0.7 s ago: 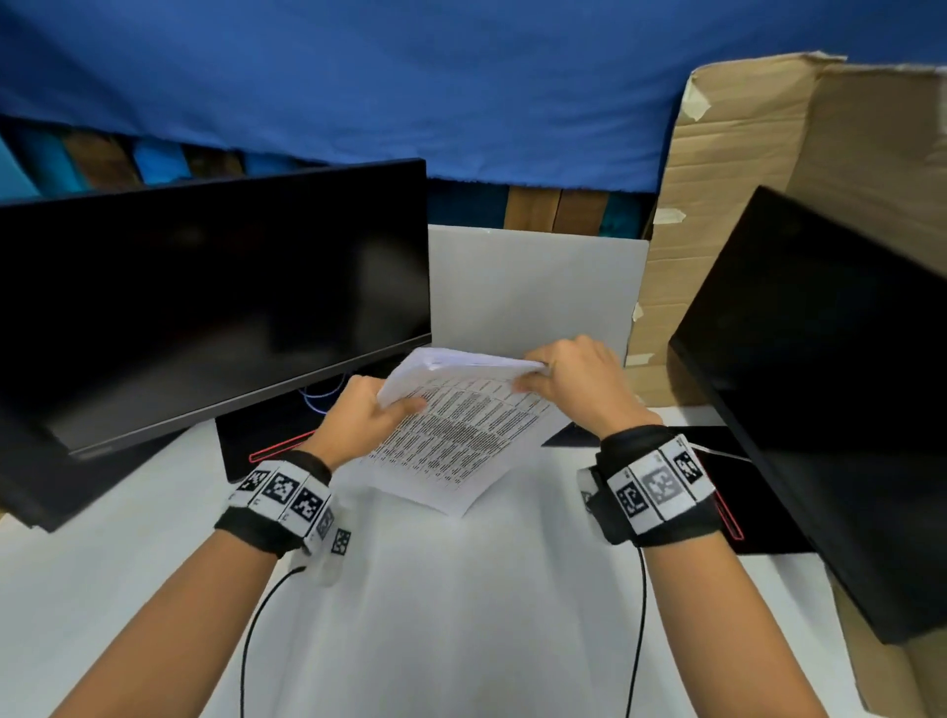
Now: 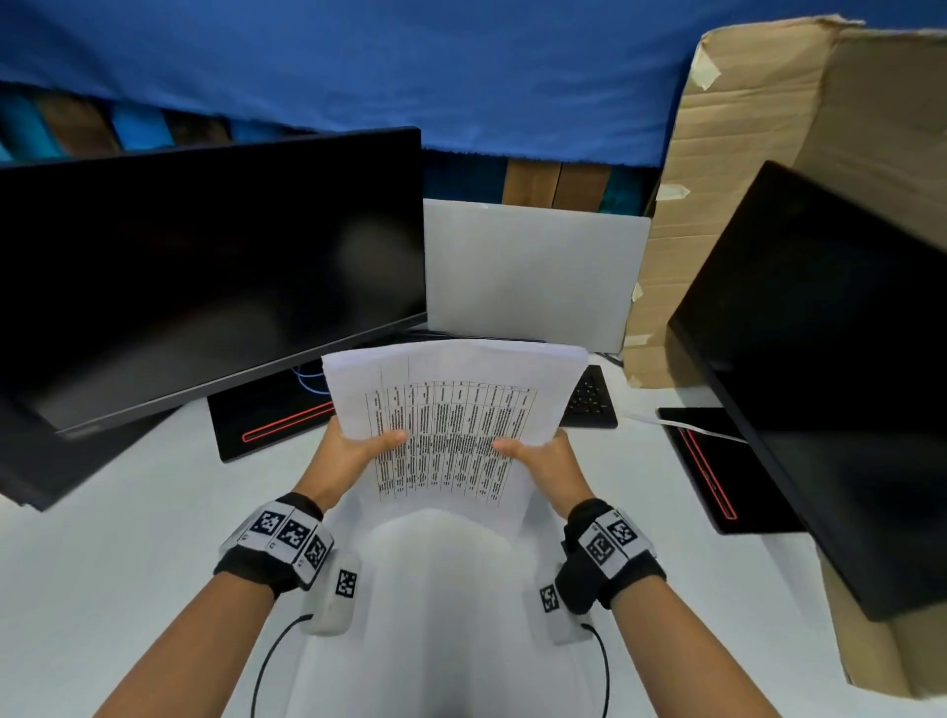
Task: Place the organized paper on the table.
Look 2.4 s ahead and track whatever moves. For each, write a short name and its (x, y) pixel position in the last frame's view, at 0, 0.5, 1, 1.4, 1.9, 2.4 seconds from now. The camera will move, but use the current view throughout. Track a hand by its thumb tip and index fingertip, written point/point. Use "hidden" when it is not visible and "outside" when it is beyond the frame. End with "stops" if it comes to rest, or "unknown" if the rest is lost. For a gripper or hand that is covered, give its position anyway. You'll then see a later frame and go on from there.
stack of printed white paper: (447, 435) (417, 435) (332, 528) (300, 524) (312, 530) (324, 523)
left hand: (415, 435)/(402, 398) (373, 452)/(377, 439) (284, 532)/(283, 523) (245, 532)/(224, 514) (257, 531)/(236, 506) (267, 523)/(254, 495)
right hand: (492, 443)/(508, 420) (455, 450)/(464, 437) (370, 524)/(400, 513) (349, 520)/(355, 513) (366, 523)/(385, 522) (376, 520)/(406, 496)

